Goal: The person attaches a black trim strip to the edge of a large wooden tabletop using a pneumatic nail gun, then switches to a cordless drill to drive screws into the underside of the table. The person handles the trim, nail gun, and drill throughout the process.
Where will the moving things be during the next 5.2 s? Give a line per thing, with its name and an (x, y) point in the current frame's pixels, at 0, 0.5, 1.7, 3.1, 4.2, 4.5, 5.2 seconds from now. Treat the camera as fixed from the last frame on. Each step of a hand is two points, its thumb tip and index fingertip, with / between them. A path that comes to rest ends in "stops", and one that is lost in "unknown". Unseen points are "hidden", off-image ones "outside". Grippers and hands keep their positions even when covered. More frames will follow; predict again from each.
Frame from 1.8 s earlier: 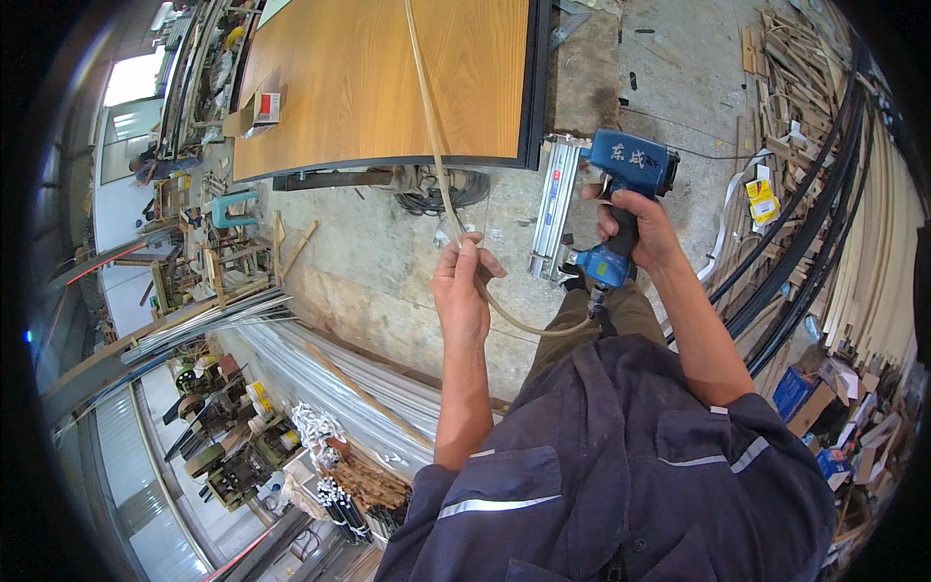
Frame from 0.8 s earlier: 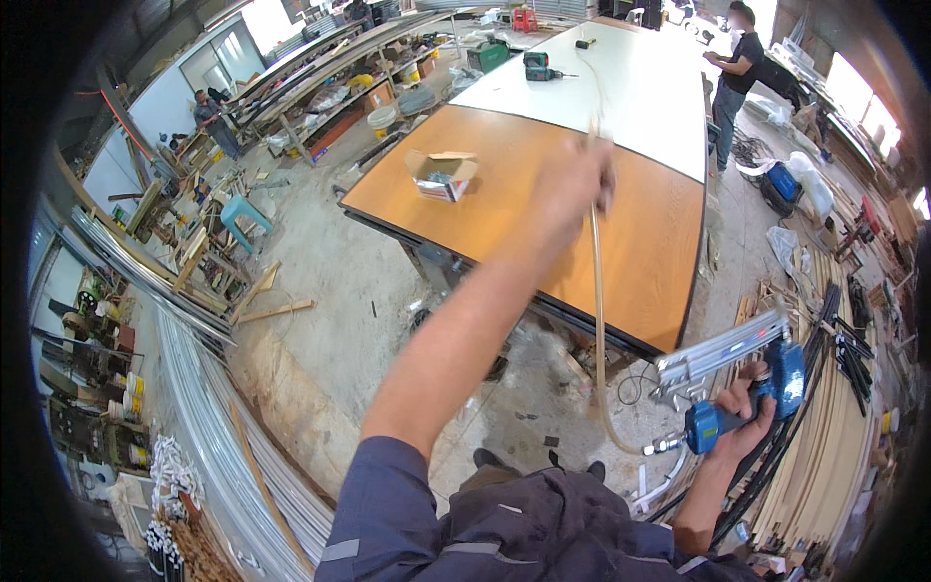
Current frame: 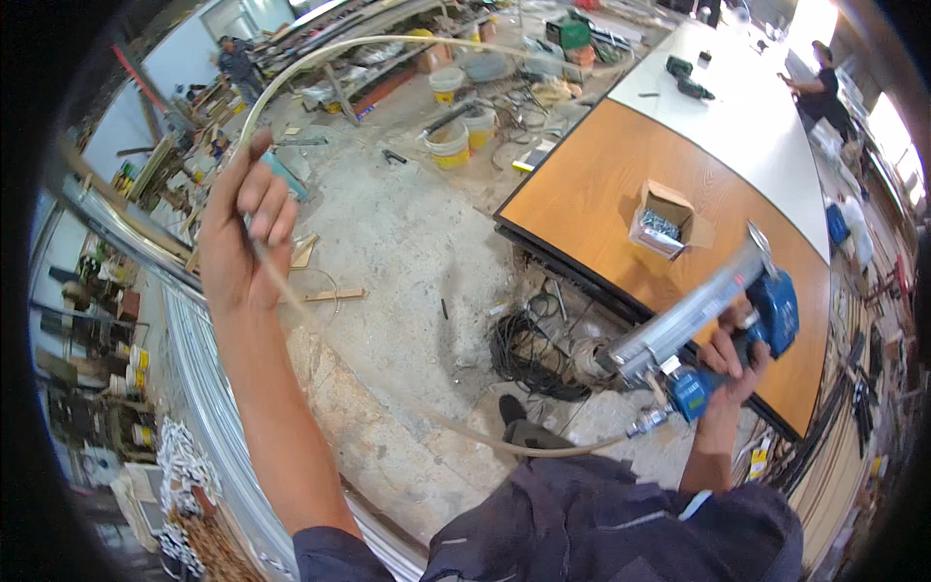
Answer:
blue pneumatic nail gun: (723, 332) (540, 182) (483, 95) (495, 91) (524, 79) hidden hidden
translucent beige air hose: (253, 233) (281, 200) (378, 200) hidden hidden hidden hidden
teal cordless drill: (687, 80) (687, 80) (687, 80) (687, 80) (687, 80) (687, 80) (702, 102)
left hand: (237, 153)/(271, 134) (293, 161)/(305, 167) (413, 159)/(418, 166) (494, 95)/(488, 102) (532, 91)/(531, 96) (604, 75)/(606, 79) (693, 95)/(702, 97)
right hand: (763, 346)/(746, 305) (578, 201)/(562, 184) (500, 100)/(496, 103) (517, 125)/(523, 138) (556, 106)/(558, 114) (554, 115)/(558, 124) (476, 132)/(475, 142)

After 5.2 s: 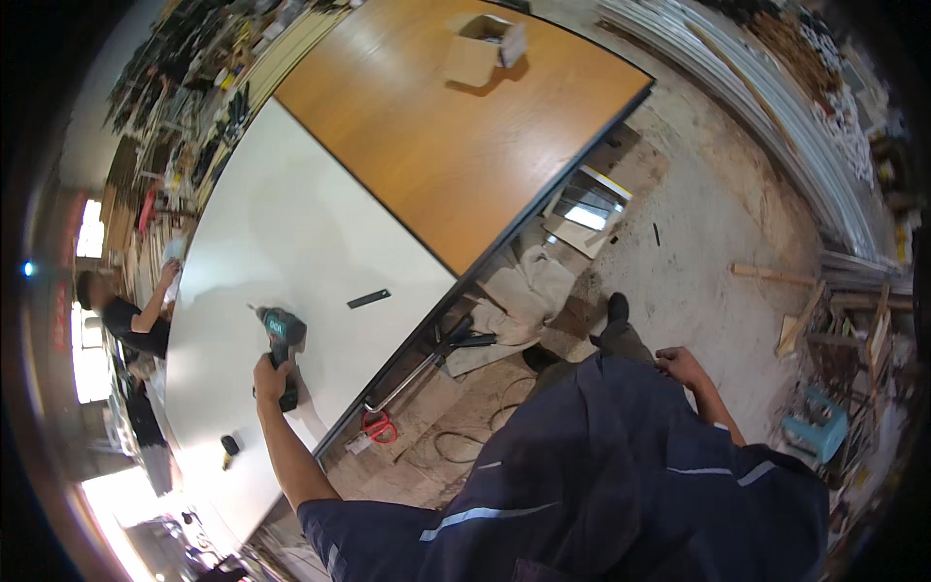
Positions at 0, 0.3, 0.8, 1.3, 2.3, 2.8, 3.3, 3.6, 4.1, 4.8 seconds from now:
teal cordless drill: (282, 349) (296, 346) (484, 191) (494, 111) (503, 92) stops
left hand: (288, 364)/(277, 362) (302, 353)/(291, 365) (501, 199)/(477, 217) (509, 117)/(487, 137) (597, 167)/(605, 194) (612, 153)/(624, 184) (633, 141)/(646, 159) (626, 132)/(638, 151) (617, 144)/(635, 166) (625, 145)/(642, 172)
right hand: (659, 362)/(656, 356) (703, 357)/(702, 363) (740, 273)/(732, 270) (759, 249)/(755, 252) (664, 44)/(665, 53) (497, 2)/(495, 16) (433, 19)/(431, 31) (421, 13)/(420, 27) (429, 15)/(432, 26) (584, 9)/(585, 15)

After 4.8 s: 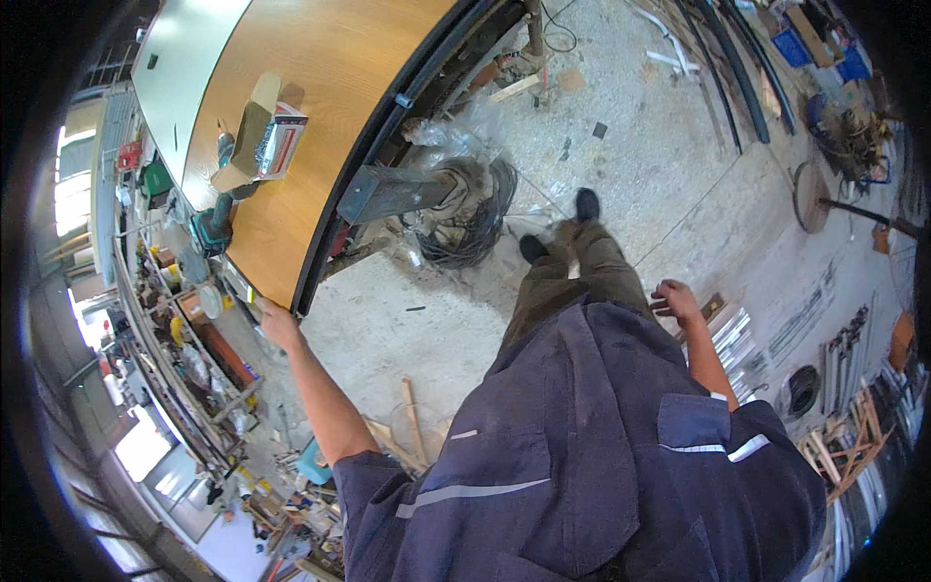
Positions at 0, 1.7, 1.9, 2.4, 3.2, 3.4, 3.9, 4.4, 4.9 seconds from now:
teal cordless drill: (221, 201) (221, 201) (221, 201) (221, 201) (221, 201) (221, 201) (221, 201) (221, 201) (248, 205)
small silver angle bracket: hidden hidden hidden (492, 98) (530, 167) (537, 169) (490, 213) (274, 258) hidden
left hand: (262, 296)/(276, 305) (458, 59)/(446, 57) (457, 60)/(445, 59) (502, 112)/(508, 115) (529, 190)/(541, 190) (535, 190)/(540, 192) (446, 230)/(449, 226) (244, 250)/(242, 249) (253, 127)/(244, 147)
right hand: (660, 288)/(657, 286) (656, 297)/(651, 300) (654, 293)/(649, 295) (659, 272)/(653, 272) (681, 214)/(671, 210) (670, 198)/(656, 201) outside/(267, 579) (297, 19)/(285, 31) outside/(350, 5)

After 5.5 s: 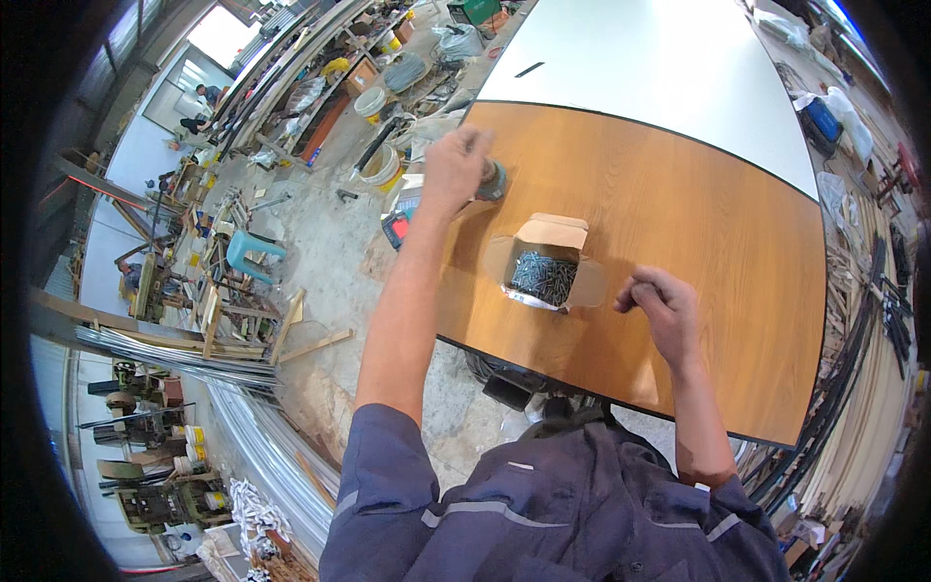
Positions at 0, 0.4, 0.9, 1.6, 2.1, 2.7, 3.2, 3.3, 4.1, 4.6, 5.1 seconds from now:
teal cordless drill: (444, 201) (450, 210) (450, 186) (644, 343) (749, 420) (760, 389) (775, 405) (775, 406) (734, 393) (726, 379) (718, 367)
open cardboard box of screws: (544, 271) (544, 271) (544, 271) (544, 271) (559, 255) (604, 260) (618, 255) stops
small silver screw: hidden hidden hidden hidden hidden hidden hidden (642, 258) (644, 321) (625, 312) (623, 310)
left hand: (492, 134)/(477, 147) (506, 159)/(495, 163) (450, 120)/(453, 138) (479, 172)/(531, 197) (569, 292)/(571, 278) (621, 270)/(624, 269) (644, 247)/(635, 245) (646, 266)/(640, 262) (634, 319)/(646, 316) (624, 311)/(637, 307) (632, 308)/(644, 309)
right hand: (638, 283)/(627, 276) (621, 306)/(612, 294) (636, 339)/(629, 328) (608, 377)/(613, 304) (750, 430)/(743, 406) (769, 395)/(761, 364) (782, 413)/(770, 385) (781, 415)/(768, 384) (725, 413)/(723, 370) (711, 400)/(716, 370) (700, 386)/(702, 365)

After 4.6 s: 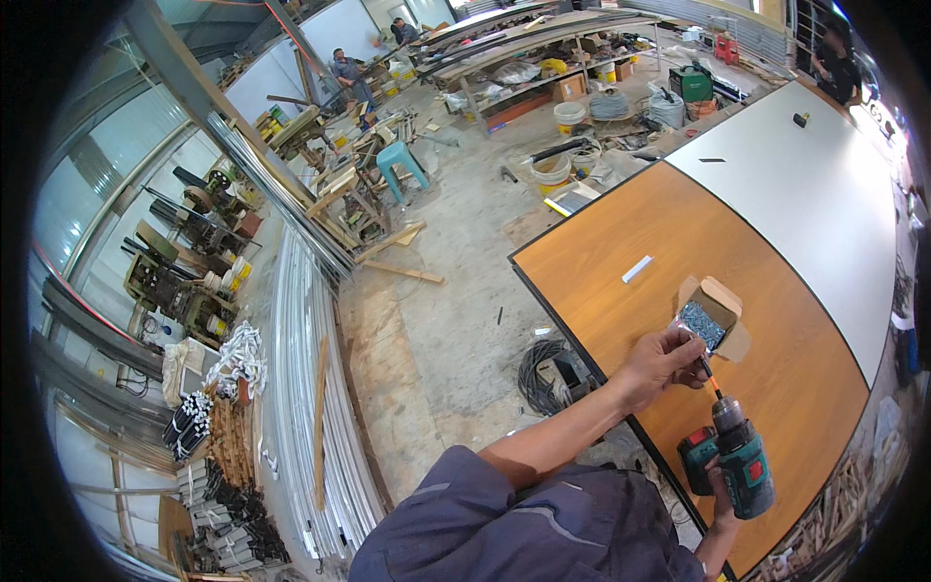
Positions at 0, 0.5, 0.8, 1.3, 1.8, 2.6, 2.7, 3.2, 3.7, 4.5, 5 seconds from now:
teal cordless drill: (730, 463) (725, 460) (726, 459) (720, 470) (720, 471) (720, 466) (720, 466) (727, 462) (729, 463) (679, 541) (666, 538)
small silver angle bracket: (636, 268) (636, 268) (636, 268) (636, 268) (634, 266) (634, 296) (635, 303) (621, 325) (588, 412) (622, 423) (630, 423)
small silver screw: (694, 345) (692, 345) (693, 349) (686, 352) (685, 347) (685, 344) (688, 345) (697, 347) (700, 345) (649, 430) (632, 444)
left hand: (695, 342)/(703, 349) (700, 345)/(706, 356) (699, 348)/(706, 358) (647, 359)/(650, 365) (633, 271)/(622, 267) (619, 301)/(629, 303) (619, 311)/(628, 309) (611, 332)/(616, 310) (583, 415)/(589, 401) (619, 427)/(620, 423) (623, 421)/(626, 425)
right hand: (710, 472)/(727, 450) (704, 466)/(715, 451) (705, 468)/(715, 446) (692, 476)/(703, 460) (694, 474)/(705, 460) (695, 472)/(708, 459) (697, 470)/(709, 458) (703, 467)/(712, 455) (707, 462)/(711, 453) (653, 549)/(675, 526) (643, 551)/(660, 537)

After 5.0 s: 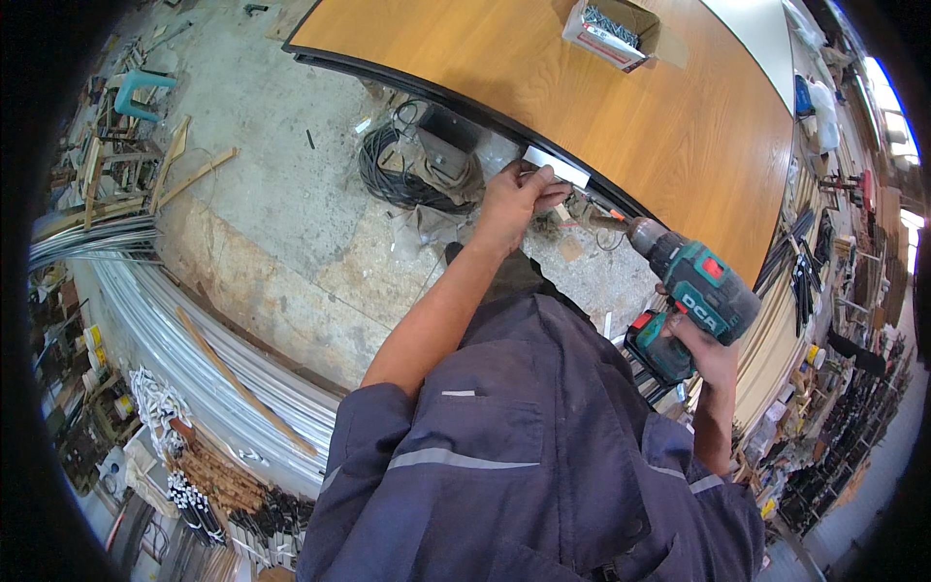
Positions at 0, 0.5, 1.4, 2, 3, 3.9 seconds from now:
teal cordless drill: (688, 295) (695, 267) (696, 237) (705, 225) (705, 228) (695, 201)
left hand: (547, 167)/(548, 171) (561, 179)/(565, 182) (562, 181)/(564, 189) stops
right hand: (671, 320)/(679, 296) (679, 299)/(686, 267) (682, 274)/(686, 237) (697, 269)/(695, 221) (691, 268)/(691, 229) (699, 239)/(688, 194)

